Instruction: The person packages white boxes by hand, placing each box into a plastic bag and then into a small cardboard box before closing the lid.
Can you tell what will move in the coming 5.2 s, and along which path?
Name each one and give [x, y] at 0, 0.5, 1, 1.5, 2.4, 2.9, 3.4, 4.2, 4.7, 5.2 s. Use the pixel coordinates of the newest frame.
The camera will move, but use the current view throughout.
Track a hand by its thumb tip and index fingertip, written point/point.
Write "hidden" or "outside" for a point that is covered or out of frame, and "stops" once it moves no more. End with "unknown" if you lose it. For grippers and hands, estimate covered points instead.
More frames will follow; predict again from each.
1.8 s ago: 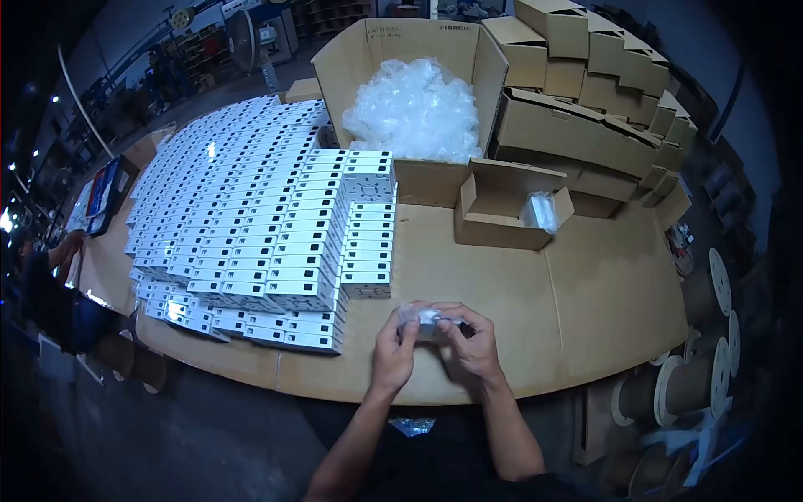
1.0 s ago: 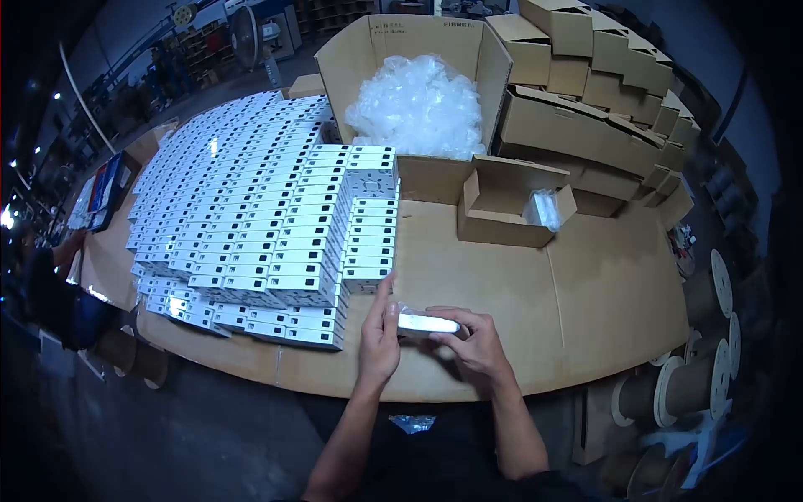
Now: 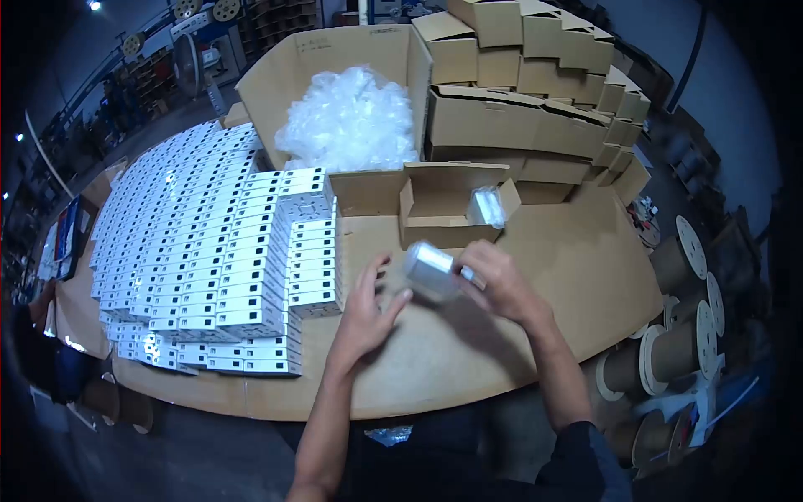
white box in plastic bag: [433, 271] [476, 192] [476, 204] [473, 206] stops
white box: [305, 200] [305, 200] [305, 200] [305, 200] [305, 200] [304, 199] [381, 163] [368, 63] [439, 217] [412, 339]
clear plastic bag: hidden hidden hidden hidden hidden hidden hidden [337, 81] [384, 237] [370, 354]
left hand: [401, 288]/[390, 266] [457, 246]/[452, 212] [431, 269]/[453, 236] [428, 272]/[451, 234] [319, 230]/[303, 191] [313, 222]/[310, 205] [324, 155]/[319, 140] [330, 44]/[324, 46] [273, 232]/[302, 217] [345, 351]/[350, 344]
right hand: [459, 279]/[458, 269] [489, 204]/[494, 200] [478, 214]/[486, 205] [476, 227]/[484, 214] [336, 202]/[325, 161] [345, 210]/[340, 171] [382, 170]/[363, 173] [350, 71]/[357, 72] [429, 238]/[418, 256] [403, 363]/[396, 370]

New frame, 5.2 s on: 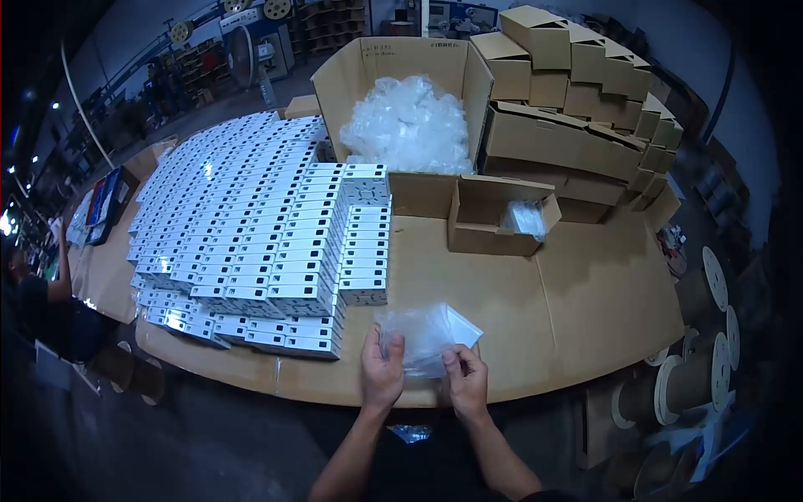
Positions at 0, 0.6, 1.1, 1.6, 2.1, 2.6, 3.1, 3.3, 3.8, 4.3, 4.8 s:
white box: [454, 331] [489, 312] [430, 322] [420, 325] [417, 325] [418, 335] [421, 333] [416, 326] [425, 331] [449, 310] [516, 197]
clear plastic bag: [417, 339] [418, 351] [420, 366] [426, 367] [418, 356] [417, 330] [420, 331] [414, 323] [422, 329] [449, 308] [515, 192]
left hand: [395, 332]/[399, 327] [424, 362]/[409, 339] [431, 367]/[416, 343] [404, 349]/[412, 335] [382, 337]/[401, 328] [372, 321]/[391, 301] [400, 326]/[407, 324] [388, 317]/[401, 318] [391, 314]/[402, 306] [437, 313]/[437, 298] [488, 264]/[485, 228]
right hand: [446, 351]/[437, 358] [496, 319]/[498, 301] [456, 324]/[434, 322] [453, 319]/[423, 310] [446, 332]/[446, 327] [432, 340]/[435, 315] [445, 322]/[436, 319] [443, 331]/[440, 315] [439, 337]/[436, 320] [476, 319]/[473, 308] [529, 218]/[536, 217]

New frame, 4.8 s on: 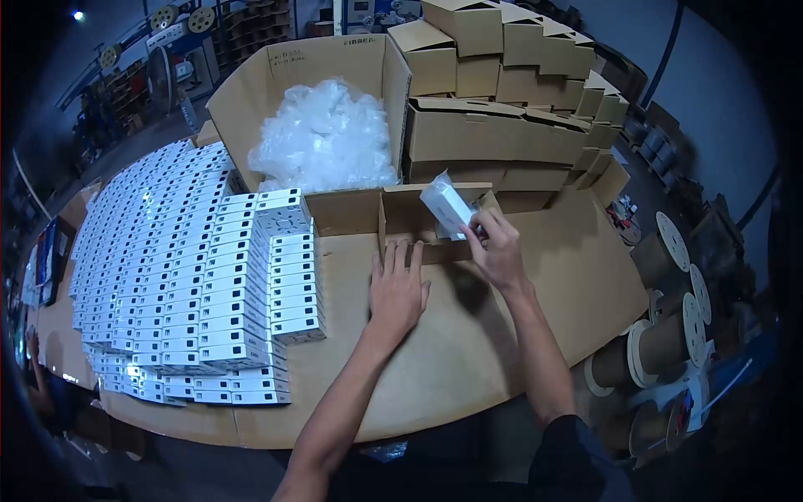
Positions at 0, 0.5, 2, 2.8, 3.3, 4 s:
white box: [448, 207] [444, 217] stops
clear plastic bag: [445, 203] [444, 214] stops
white box: [282, 212] [282, 212] [279, 209] [374, 116] [354, 102] [405, 246]
clear plastic bag: hidden hidden hidden [343, 158] [331, 123] [358, 285]
left hand: [427, 282]/[418, 244] [417, 285]/[412, 244] [288, 235]/[283, 215] [347, 171]/[339, 164] [330, 110]/[321, 110] [329, 278]/[309, 264]
right hand: [465, 228]/[473, 226] [451, 229]/[457, 218] [325, 214]/[315, 183] [379, 142]/[358, 127] [342, 117]/[343, 112] [406, 272]/[402, 293]

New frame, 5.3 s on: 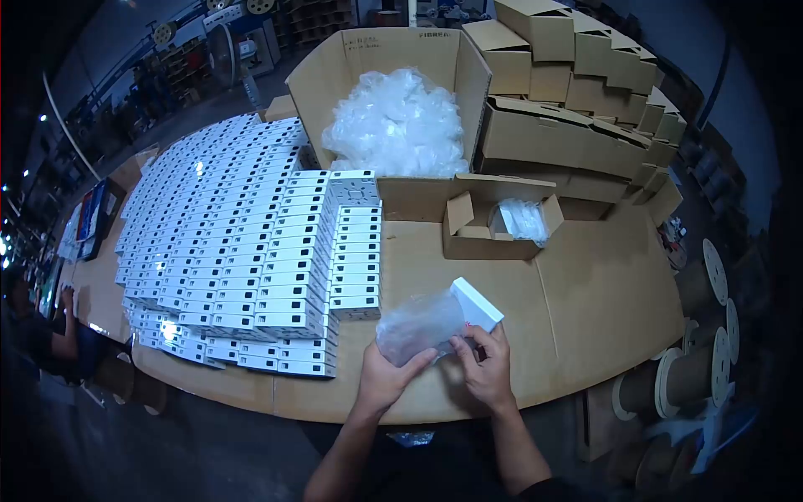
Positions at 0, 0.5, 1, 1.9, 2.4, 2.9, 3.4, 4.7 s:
white box: [470, 311] [506, 278] [423, 305] [404, 303] [406, 299] [410, 313] [410, 325] [427, 328]
left hand: [435, 353]/[417, 323] [417, 357]/[410, 335] [416, 352]/[407, 327] [412, 349]/[400, 322] [388, 330]/[394, 310] [371, 318]/[386, 302] [375, 317]/[386, 297] [418, 335]/[418, 319]
right hand: [451, 340]/[456, 333] [510, 301]/[531, 267] [453, 309]/[445, 282] [432, 304]/[404, 300] [434, 302]/[411, 285] [443, 308]/[442, 306] [426, 327]/[427, 304] [450, 335]/[443, 313]

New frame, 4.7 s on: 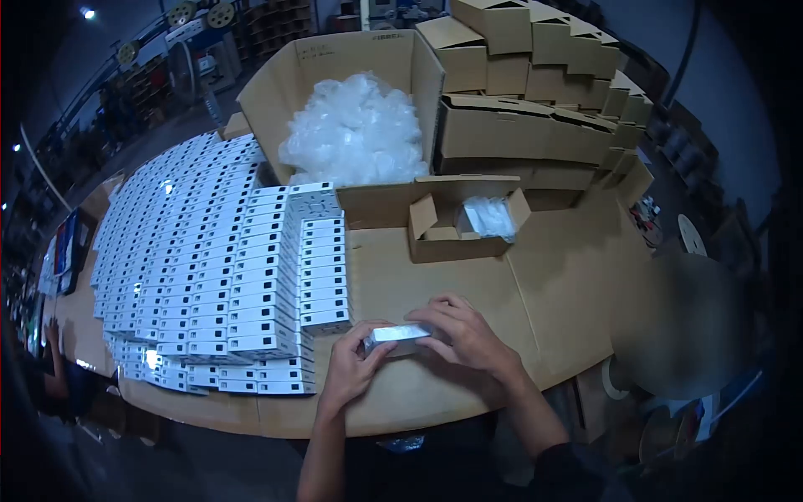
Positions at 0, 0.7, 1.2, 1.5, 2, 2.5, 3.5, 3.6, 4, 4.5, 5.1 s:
white box: [399, 336] [526, 218] [471, 209] [468, 216] [467, 220] [462, 218] stops
clear plastic bag: [398, 335] [526, 214] [470, 205] [468, 211] [468, 216] stops
white box: [312, 198] [312, 198] [312, 198] [312, 198] [312, 198] [312, 198] [312, 193] [314, 196] [344, 191] [399, 85] [408, 73]
clear plastic bag: hidden hidden hidden hidden hidden hidden hidden hidden hidden [369, 149] [347, 78]
left hand: [391, 345]/[390, 329] [463, 263]/[458, 230] [447, 284]/[466, 246] [443, 284]/[464, 250] [444, 284]/[464, 248] [431, 262]/[426, 233] [314, 200]/[315, 181] [313, 201]/[314, 188] [327, 186]/[329, 169] [376, 157]/[371, 152] [325, 78]/[320, 82]
right hand: [423, 342]/[413, 321] [545, 237]/[554, 234] [486, 227]/[494, 221] [472, 224]/[479, 215] [474, 225]/[474, 226] [470, 210]/[475, 181] [371, 202]/[366, 172] [363, 210]/[360, 174] [355, 173]/[336, 174] [403, 95]/[380, 91] [371, 88]/[389, 62]

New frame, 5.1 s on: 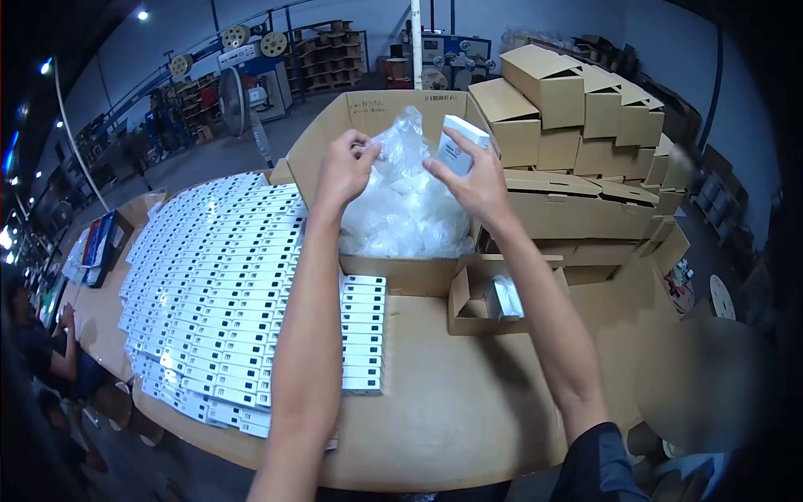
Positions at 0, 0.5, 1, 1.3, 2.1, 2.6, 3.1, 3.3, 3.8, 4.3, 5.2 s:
white box: [462, 147] [451, 307] [434, 418] [436, 425] [458, 430] [498, 403] [420, 427] [415, 423] [412, 418] [417, 422] [427, 423]
clear plastic bag: [400, 148] [407, 362] [409, 427] [403, 443] [421, 432] [409, 445] [406, 448] [408, 442] [411, 447] [410, 443] [423, 425]
left hand: [378, 146]/[372, 148] [366, 378]/[368, 369] [395, 436]/[392, 420] [377, 447]/[342, 416] [392, 443]/[362, 418] [414, 458]/[405, 448] [417, 459]/[405, 444] [417, 456]/[403, 441] [385, 442]/[401, 427] [376, 436]/[395, 419] [377, 437]/[372, 410]
right hand: [425, 167]/[444, 136] [436, 345]/[439, 348] [418, 443]/[423, 428] [418, 455]/[422, 446] [443, 447]/[440, 442] [505, 426]/[510, 410] [445, 453]/[426, 452] [442, 446]/[420, 443] [446, 435]/[417, 419] [443, 431]/[444, 425] [428, 437]/[437, 416]

